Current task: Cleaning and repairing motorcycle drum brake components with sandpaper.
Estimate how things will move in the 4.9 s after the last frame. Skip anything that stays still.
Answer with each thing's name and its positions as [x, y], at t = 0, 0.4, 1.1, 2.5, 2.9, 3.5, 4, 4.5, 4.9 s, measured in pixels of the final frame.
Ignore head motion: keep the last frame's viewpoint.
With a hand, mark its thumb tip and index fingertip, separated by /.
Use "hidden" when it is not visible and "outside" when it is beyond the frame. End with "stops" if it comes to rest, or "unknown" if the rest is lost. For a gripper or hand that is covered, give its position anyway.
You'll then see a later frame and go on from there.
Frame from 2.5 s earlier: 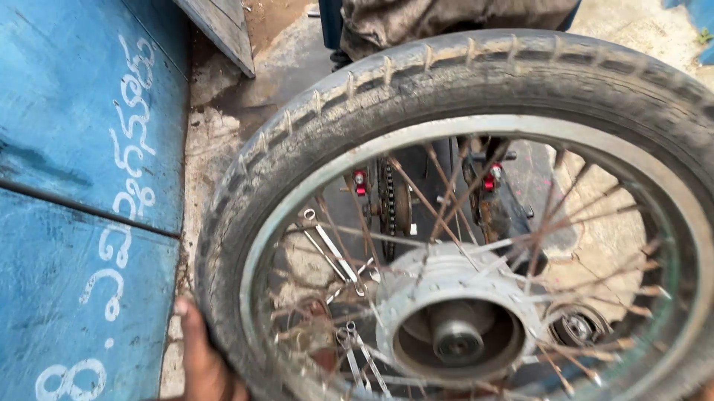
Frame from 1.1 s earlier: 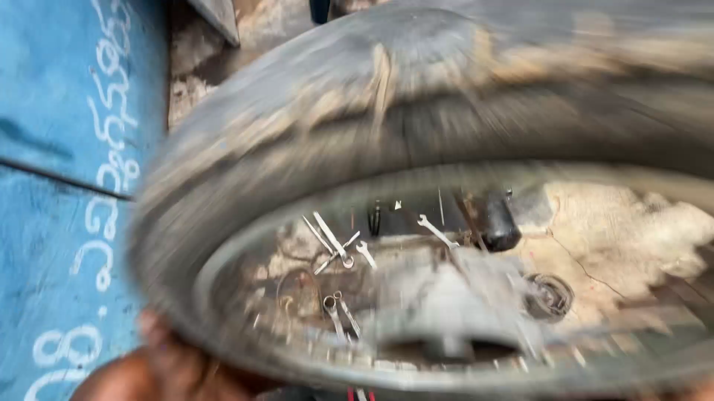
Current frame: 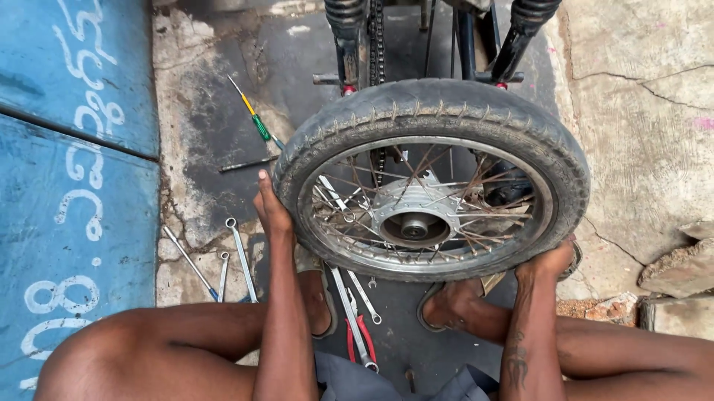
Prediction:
spoked motorcycle wheel: [424, 200] [414, 194] [382, 194] [300, 61] [299, 61] [274, 79] stops
drum brake plate with brake shoes: [570, 258] [570, 258] [570, 258] [570, 258] [570, 258] [577, 217] [582, 239] outside hidden
piece of brown sandpaper: hidden hidden [559, 250] [405, 233] [490, 251] hidden hidden hidden outside
left hand: [260, 174]/[287, 177] [255, 183]/[280, 183] [263, 226]/[276, 220] outside [291, 23]/outside unknown
right hand: [565, 229]/[550, 213] [557, 225]/[553, 217] [577, 253]/[562, 244] [417, 227]/[412, 229] [502, 237]/[500, 233] [547, 252]/[535, 273] [547, 250]/[542, 259] [560, 362]/[567, 371] outside/[427, 373]

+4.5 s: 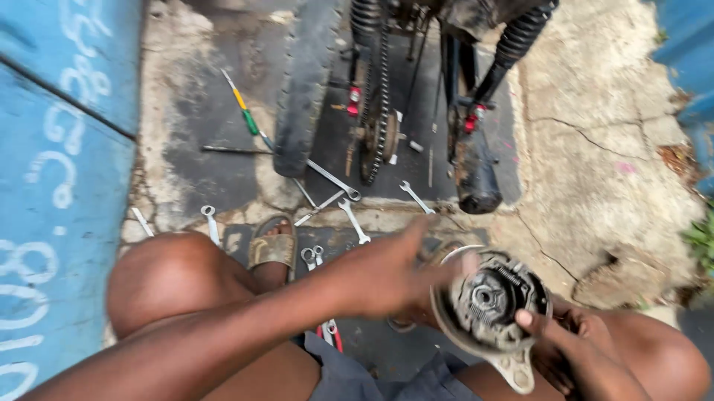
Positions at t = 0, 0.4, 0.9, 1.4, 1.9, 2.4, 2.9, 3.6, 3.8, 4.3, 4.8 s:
drum brake plate with brake shoes: [491, 301] [403, 337] [445, 281] [535, 267] [666, 309] [509, 287] [455, 260] [412, 247] [411, 243] [424, 234] [424, 224]
piece of brown sandpaper: hidden [500, 302] [511, 231] [560, 232] [565, 235] [572, 239] [461, 241] hidden hidden hidden hidden
left hand: [456, 262]/[423, 229] [424, 211]/[458, 265] [427, 220]/[419, 243] [457, 273]/[476, 256] [459, 371]/[454, 235] [469, 279]/[447, 234] [433, 214]/[418, 218] [426, 207]/[416, 207] [439, 222]/[412, 204] [462, 250]/[422, 192] [465, 250]/[417, 180]
right hand: [532, 310]/[534, 321] [453, 351]/[459, 284] [467, 288]/[452, 223] [514, 241]/[503, 205] [571, 307]/[537, 275] [503, 261]/[490, 231] [470, 230]/[457, 212] [445, 265]/[436, 225] [447, 259]/[437, 219] [458, 249]/[441, 211] [462, 238]/[444, 202]

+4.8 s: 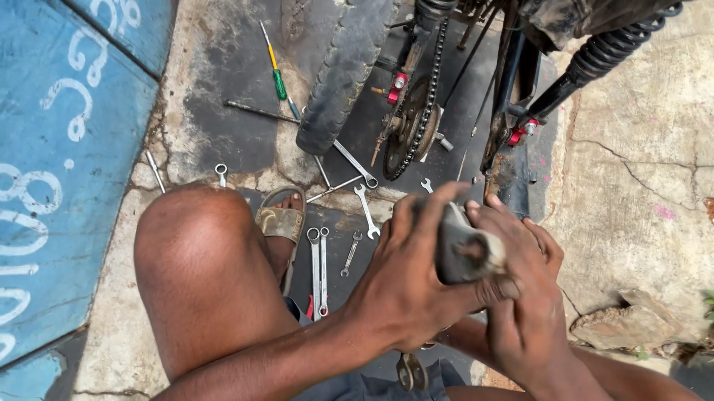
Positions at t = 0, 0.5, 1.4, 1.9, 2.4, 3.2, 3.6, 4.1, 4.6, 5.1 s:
drum brake plate with brake shoes: [460, 254] [432, 246] [471, 265] [474, 291] [469, 276] [439, 253] [443, 270] [441, 266] stops
left hand: [500, 289]/[446, 187] [465, 230]/[424, 171] [536, 336]/[472, 187] [496, 362]/[478, 228] [514, 354]/[468, 206] [495, 288]/[447, 193] [469, 239]/[445, 210] [441, 202]/[417, 208] [421, 187]/[422, 200] [445, 210]/[438, 216]
right hand: [493, 268]/[477, 220] [468, 279]/[464, 233] [505, 315]/[507, 264] [490, 347]/[512, 302] [470, 337]/[484, 307] [476, 291]/[477, 248] [470, 294]/[473, 255] [461, 304]/[456, 278] [459, 307]/[452, 283] [481, 305]/[465, 289]

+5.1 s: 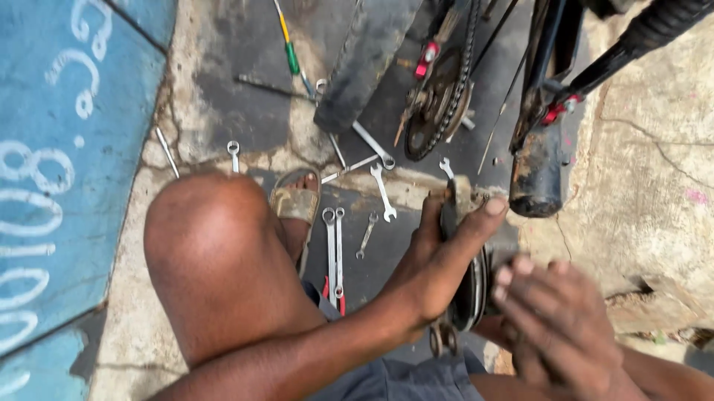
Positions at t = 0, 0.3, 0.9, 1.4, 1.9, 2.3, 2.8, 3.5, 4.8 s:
drum brake plate with brake shoes: [471, 265] [478, 278] [500, 302] [494, 305] [502, 310] [499, 306] [507, 305] [505, 302] [499, 300]
piece of brown sandpaper: [504, 263] [545, 299] [576, 341] [518, 294] [537, 321] [523, 314] [521, 301] [532, 296] [520, 327]
left hand: [491, 210]/[470, 213] [506, 240]/[472, 228] [528, 328]/[493, 239] [525, 367]/[490, 228] [522, 362]/[505, 233] [520, 377]/[497, 231] [527, 364]/[497, 226] [531, 371]/[503, 228] [522, 375]/[511, 235]
right hand: [517, 311]/[501, 293] [586, 345]/[576, 322] [626, 373]/[612, 330] [518, 342]/[523, 322] [533, 326]/[534, 293] [514, 325]/[518, 302] [510, 314]/[513, 302] [531, 295]/[528, 295] [529, 309]/[533, 313]

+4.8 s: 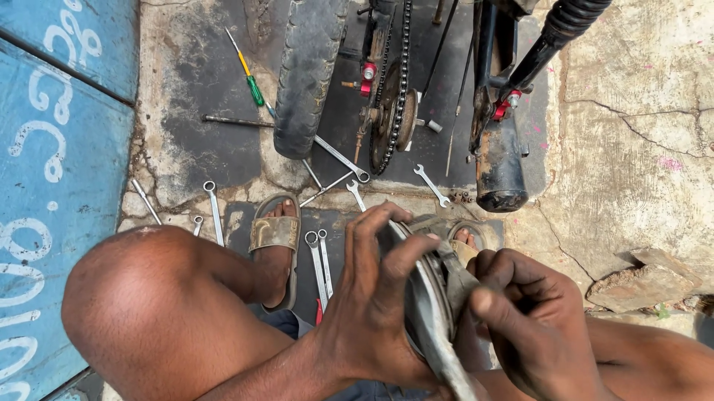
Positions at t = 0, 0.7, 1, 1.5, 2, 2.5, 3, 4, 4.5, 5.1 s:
drum brake plate with brake shoes: [435, 301] [429, 281] [422, 272] [429, 261] [435, 253] [445, 261] [383, 324] [381, 319] [383, 308] [377, 300]
piece of brown sandpaper: [473, 323] [484, 267] [454, 264] [455, 256] [466, 243] [444, 207] hidden hidden hidden hidden
left hand: [472, 372]/[431, 238] [488, 358]/[424, 229] [477, 325]/[409, 217] [482, 323]/[411, 195] [484, 320]/[425, 191] [495, 305]/[412, 183] [375, 309]/[378, 261] [382, 281]/[376, 274] [394, 283]/[384, 276] [388, 268]/[381, 261]
right hand: [478, 304]/[485, 307] [457, 268]/[466, 274] [449, 290]/[453, 262] [447, 263]/[451, 255] [458, 243]/[464, 243] [452, 216]/[474, 245] [407, 341]/[405, 315] [386, 371]/[393, 297] [396, 369]/[393, 286] [411, 352]/[397, 292]

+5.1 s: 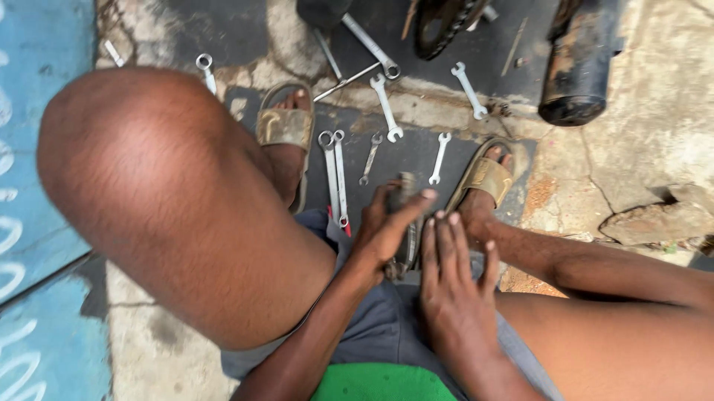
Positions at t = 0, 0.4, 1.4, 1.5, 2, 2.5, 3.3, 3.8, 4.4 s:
drum brake plate with brake shoes: [406, 232] [419, 253] [422, 235] [410, 242] [418, 231] [447, 248] [397, 221] [410, 230] [411, 225]
left hand: [429, 196]/[411, 190] [449, 233]/[423, 214] [455, 234]/[425, 205] [438, 208]/[440, 206] [456, 232]/[404, 201] [481, 265]/[401, 194] [412, 199]/[396, 199] [445, 225]/[396, 188] [450, 226]/[393, 189]
right hand: [436, 291]/[433, 225] [447, 286]/[440, 218] [431, 281]/[422, 239] [436, 273]/[435, 219] [439, 284]/[428, 232] [437, 281]/[429, 210] [424, 273]/[423, 229] [429, 281]/[431, 226] [427, 282]/[431, 230]

